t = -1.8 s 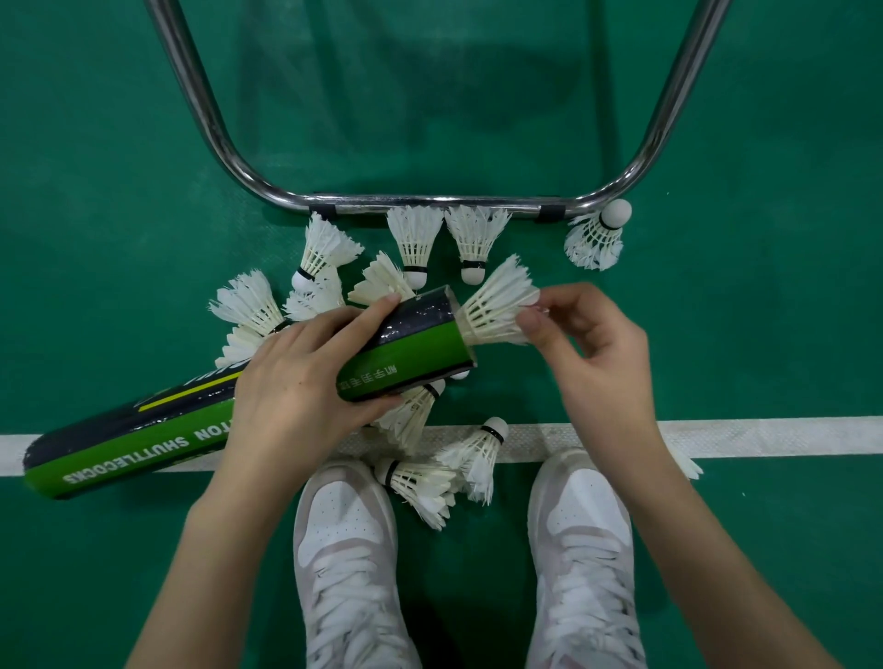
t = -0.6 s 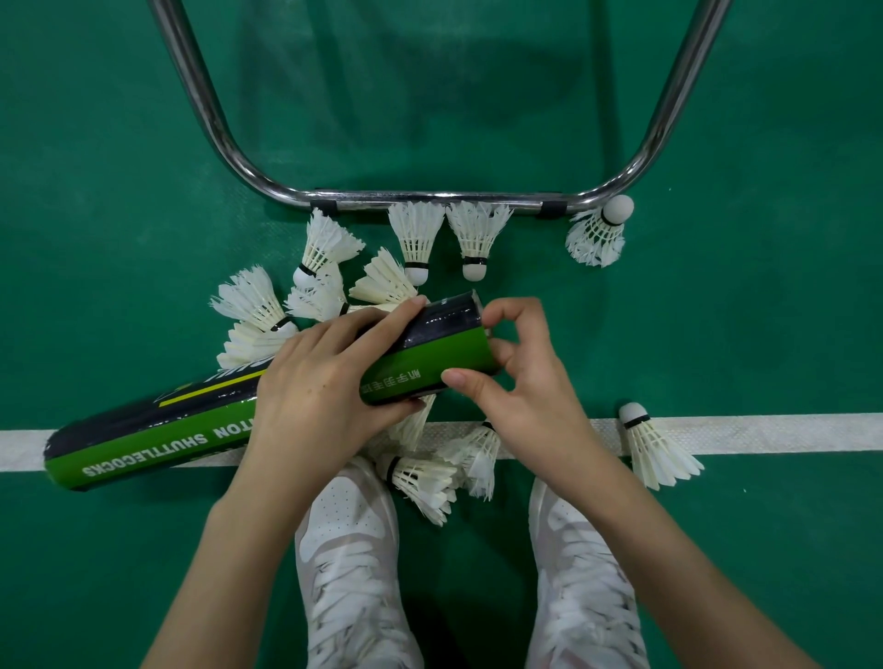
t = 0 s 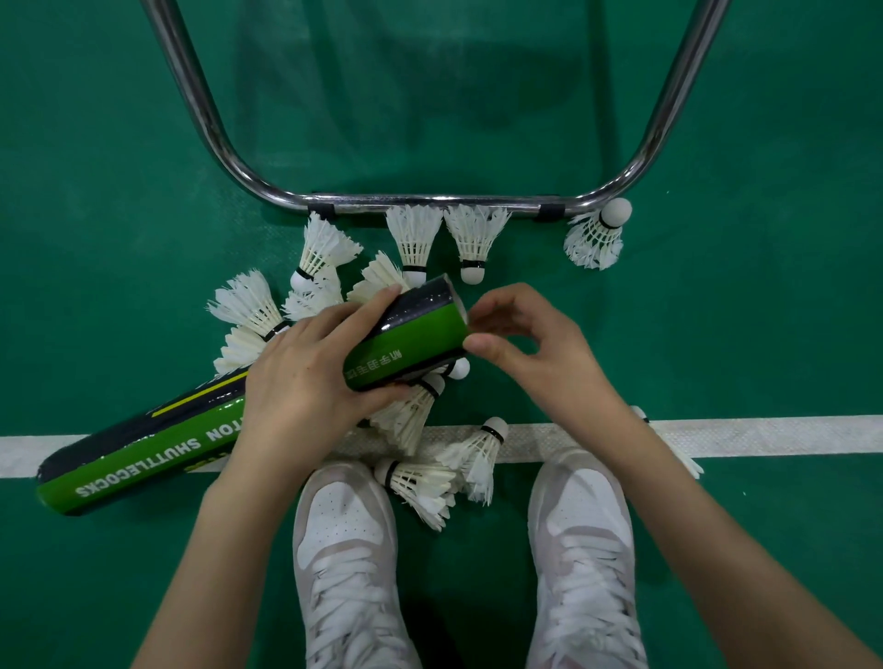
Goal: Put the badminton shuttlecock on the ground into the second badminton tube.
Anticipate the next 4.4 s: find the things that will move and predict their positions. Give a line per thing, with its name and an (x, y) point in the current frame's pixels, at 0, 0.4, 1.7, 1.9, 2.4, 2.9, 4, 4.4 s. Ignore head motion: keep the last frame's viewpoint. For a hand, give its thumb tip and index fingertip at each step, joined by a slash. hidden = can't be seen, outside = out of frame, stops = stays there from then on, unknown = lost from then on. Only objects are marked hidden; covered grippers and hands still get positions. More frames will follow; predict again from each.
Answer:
green and black shuttlecock tube: (252, 397) (253, 394) (255, 399) (256, 400) (259, 397) (269, 396) (287, 388) (309, 362)
white feather shuttlecock: (475, 241) (475, 241) (504, 267) (522, 270) (476, 305) (488, 320) hidden hidden
left hand: (407, 388)/(391, 289) (404, 380)/(383, 278) (410, 387)/(391, 287) (412, 388)/(393, 287) (412, 394)/(399, 289) (416, 398)/(405, 292) (437, 388)/(422, 285) (469, 370)/(447, 239)
right hand: (457, 341)/(469, 316) (475, 258)/(487, 223) (520, 264)/(536, 275) (537, 269)/(552, 282) (447, 341)/(459, 319) (441, 364)/(471, 323) (456, 363)/(482, 335) (521, 321)/(544, 290)

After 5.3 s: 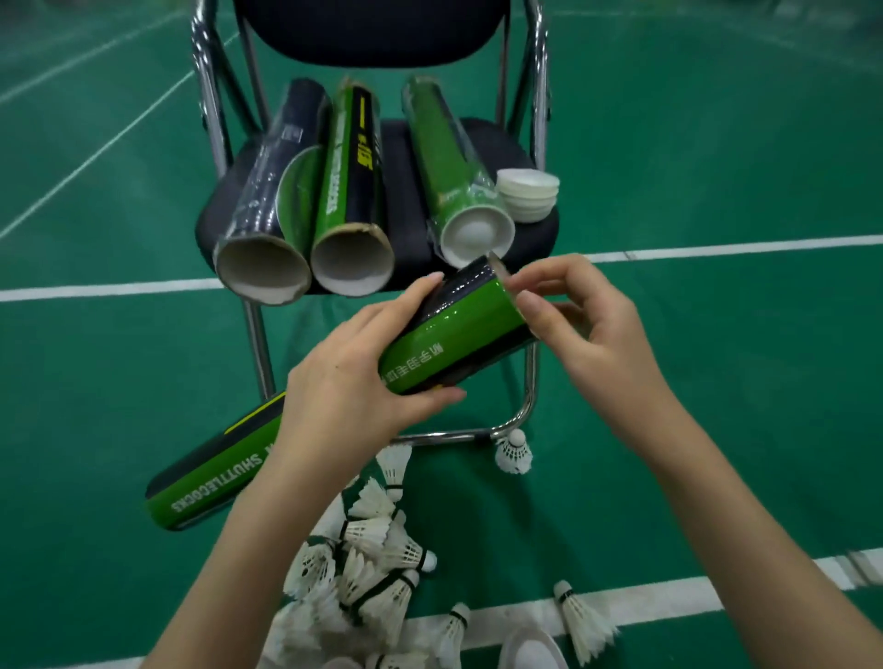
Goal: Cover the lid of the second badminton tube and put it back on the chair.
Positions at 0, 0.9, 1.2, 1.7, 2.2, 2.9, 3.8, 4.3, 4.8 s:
green and black shuttlecock tube: (341, 396) (366, 318) (367, 319) (363, 328) (343, 346) (305, 405) (106, 333) outside (420, 44)
green and black tube with brown taped ends: (352, 186) (352, 186) (352, 186) (352, 186) (352, 186) (352, 186) (352, 186) (352, 186) (343, 155)
white tube lid: (527, 181) (521, 180) (525, 178) (542, 93) (521, 139) (531, 137) (559, 107) (695, 25) (544, 158)
left hand: (472, 403)/(442, 273) (486, 305)/(446, 179) (485, 305)/(441, 176) (482, 306)/(436, 178) (489, 321)/(432, 186) (498, 339)/(436, 199) (447, 299)/(427, 82) (483, 157)/outside (396, 265)/(377, 198)
right hand: (515, 298)/(507, 291) (533, 189)/(531, 190) (526, 198)/(529, 202) (535, 131)/(544, 137) (512, 182)/(522, 195) (448, 283)/(462, 94) (483, 218)/(485, 13) (564, 141)/outside (472, 211)/(525, 102)

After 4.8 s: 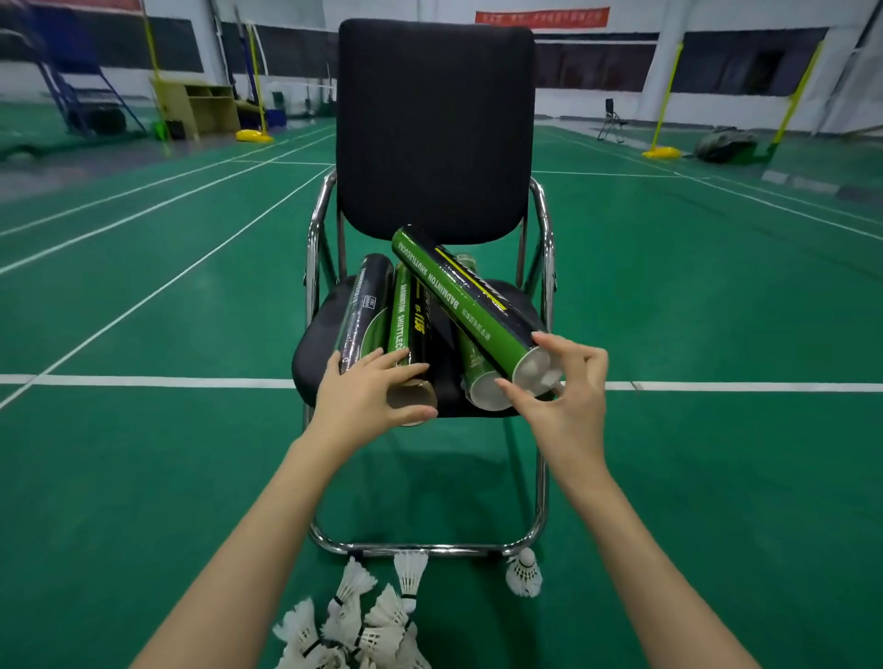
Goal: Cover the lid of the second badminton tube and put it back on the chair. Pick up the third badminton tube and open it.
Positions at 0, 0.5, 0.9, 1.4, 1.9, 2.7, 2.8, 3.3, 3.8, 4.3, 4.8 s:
green and black shuttlecock tube: (469, 303) (434, 305) (433, 308) (444, 332) (443, 317) (436, 328) stops
green and black tube with brown taped ends: (410, 331) (395, 340) (388, 336) (390, 337) (384, 334) (392, 309) (395, 304) (392, 268) (315, 426) (314, 561) (315, 634)
white tube lid: (537, 371) (471, 383) (453, 388) (451, 404) stops
left hand: (439, 409)/(429, 358) (420, 420)/(410, 353) (408, 417)/(396, 353) (405, 420)/(393, 355) (395, 429)/(379, 365) (416, 399)/(403, 308) (422, 387)/(414, 299) (456, 342)/(450, 250) (476, 475)/(477, 380) (423, 608)/(436, 492) (408, 651)/(419, 560)
right hand: (494, 384)/(528, 332) (434, 390)/(468, 346) (427, 397)/(456, 355) (449, 397)/(454, 364) (400, 394)/(413, 347) (428, 334)/(417, 310) (441, 332)/(427, 302) (483, 318)/(487, 266) (484, 435)/(456, 397) (458, 563)/(453, 504) (497, 618)/(497, 580)

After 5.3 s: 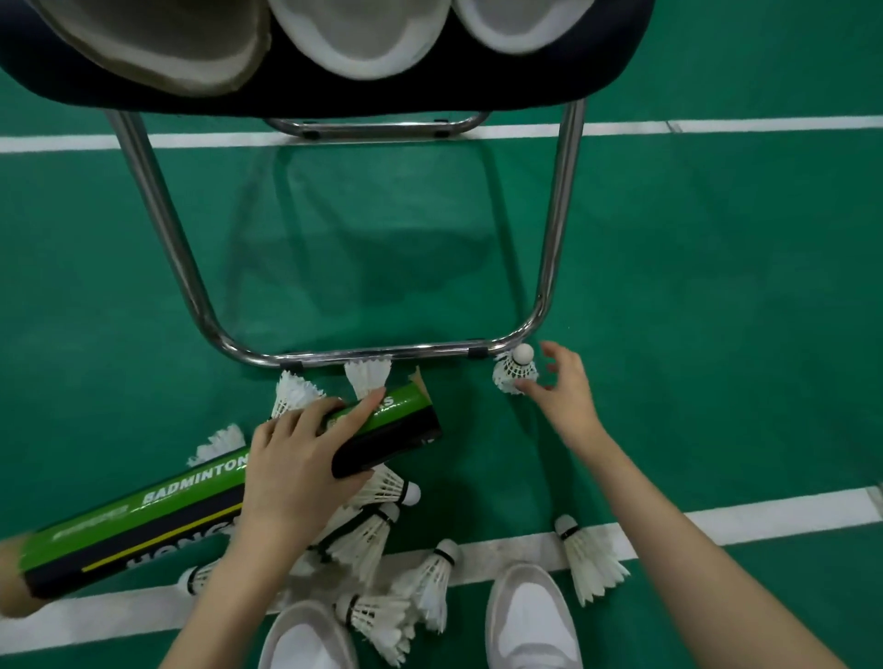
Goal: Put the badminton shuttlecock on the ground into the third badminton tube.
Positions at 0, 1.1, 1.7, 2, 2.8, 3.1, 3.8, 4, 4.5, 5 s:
green and black tube with brown taped ends: (221, 499) (219, 505) (232, 500) (246, 502) (230, 519) (171, 527) (144, 568) (148, 572) (156, 575) (170, 576)
white feather shuttlecock: (515, 370) (466, 429) (427, 419) (428, 415) hidden hidden hidden hidden hidden hidden
white feather shuttlecock: (386, 487) (386, 487) (386, 487) (386, 487) (386, 487) (386, 487) (373, 487) (386, 487) (434, 458) (462, 463)
left hand: (364, 475)/(370, 387) (362, 484)/(366, 396) (372, 486)/(357, 389) (373, 493)/(342, 385) (333, 514)/(315, 431) (276, 513)/(254, 432) (247, 554)/(224, 467) (246, 563)/(225, 474) (256, 569)/(238, 479) (270, 570)/(256, 479)
right hand: (512, 382)/(538, 346) (448, 445)/(443, 407) (406, 444)/(418, 406) (408, 434)/(411, 419) (418, 437)/(417, 431) (390, 465)/(389, 438) (374, 482)/(373, 441) (401, 479)/(399, 445) (435, 481)/(440, 436) (454, 456)/(467, 442)

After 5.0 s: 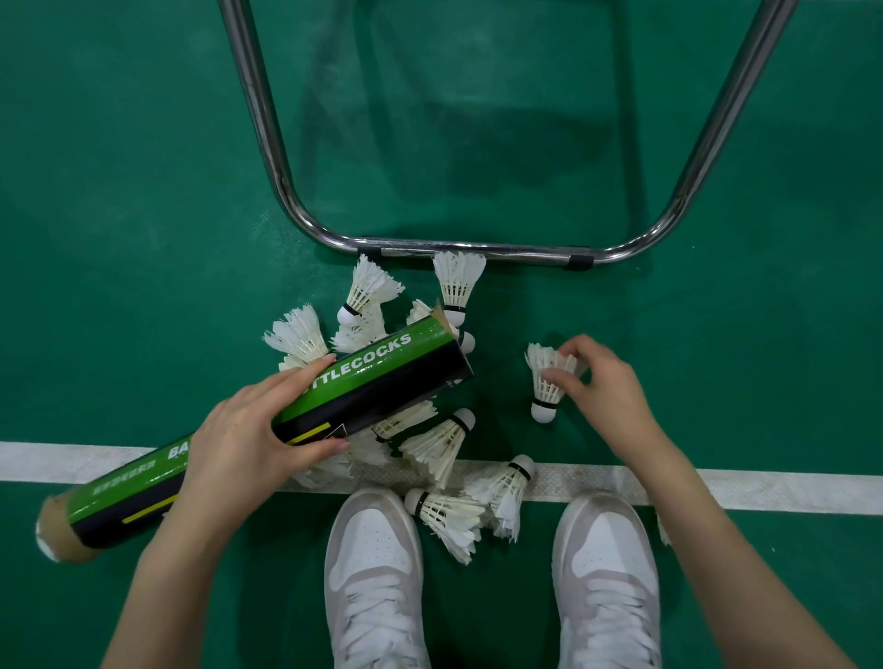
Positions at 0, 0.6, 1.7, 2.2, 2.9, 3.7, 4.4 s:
green and black tube with brown taped ends: (252, 437) (268, 434) (272, 426) (183, 431) (196, 438) (250, 424) (251, 425)
white feather shuttlecock: (549, 378) (533, 339) hidden hidden hidden hidden hidden
white feather shuttlecock: (430, 321) (430, 321) (430, 321) (421, 330) (450, 328) (476, 323) (460, 352)
left hand: (351, 449)/(336, 357) (376, 452)/(357, 356) (367, 446)/(354, 353) (284, 440)/(262, 347) (287, 453)/(261, 357) (338, 444)/(322, 348) (347, 445)/(327, 349)
right hand: (542, 369)/(557, 357) (559, 333)/(560, 334) (463, 377)/(471, 353) (457, 330)/(452, 316) (467, 329)/(467, 311) (501, 329)/(498, 322) (432, 383)/(451, 357)

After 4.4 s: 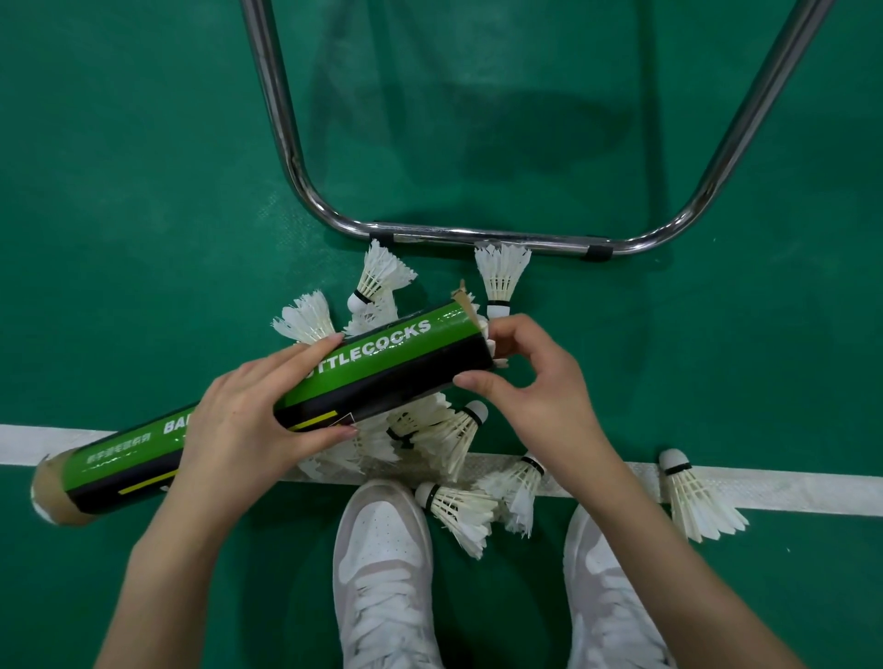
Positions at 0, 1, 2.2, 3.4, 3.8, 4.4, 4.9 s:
green and black tube with brown taped ends: (262, 412) (239, 415) (240, 415) (258, 417) (244, 414) (230, 415) (210, 426)
white feather shuttlecock: (501, 276) (501, 276) (530, 298) hidden hidden hidden hidden
white feather shuttlecock: (436, 363) (436, 363) (436, 363) hidden hidden (444, 367) (461, 343)
left hand: (360, 436)/(340, 336) (357, 437)/(336, 339) (341, 431)/(324, 336) (360, 438)/(341, 337) (357, 437)/(332, 337) (329, 430)/(311, 336) (314, 434)/(294, 341)
right hand: (451, 373)/(472, 346) (485, 360)/(481, 342) (542, 306)/(555, 302) (458, 385)/(467, 352) (463, 369)/(471, 347) (448, 353)/(459, 316) (460, 347)/(463, 319)

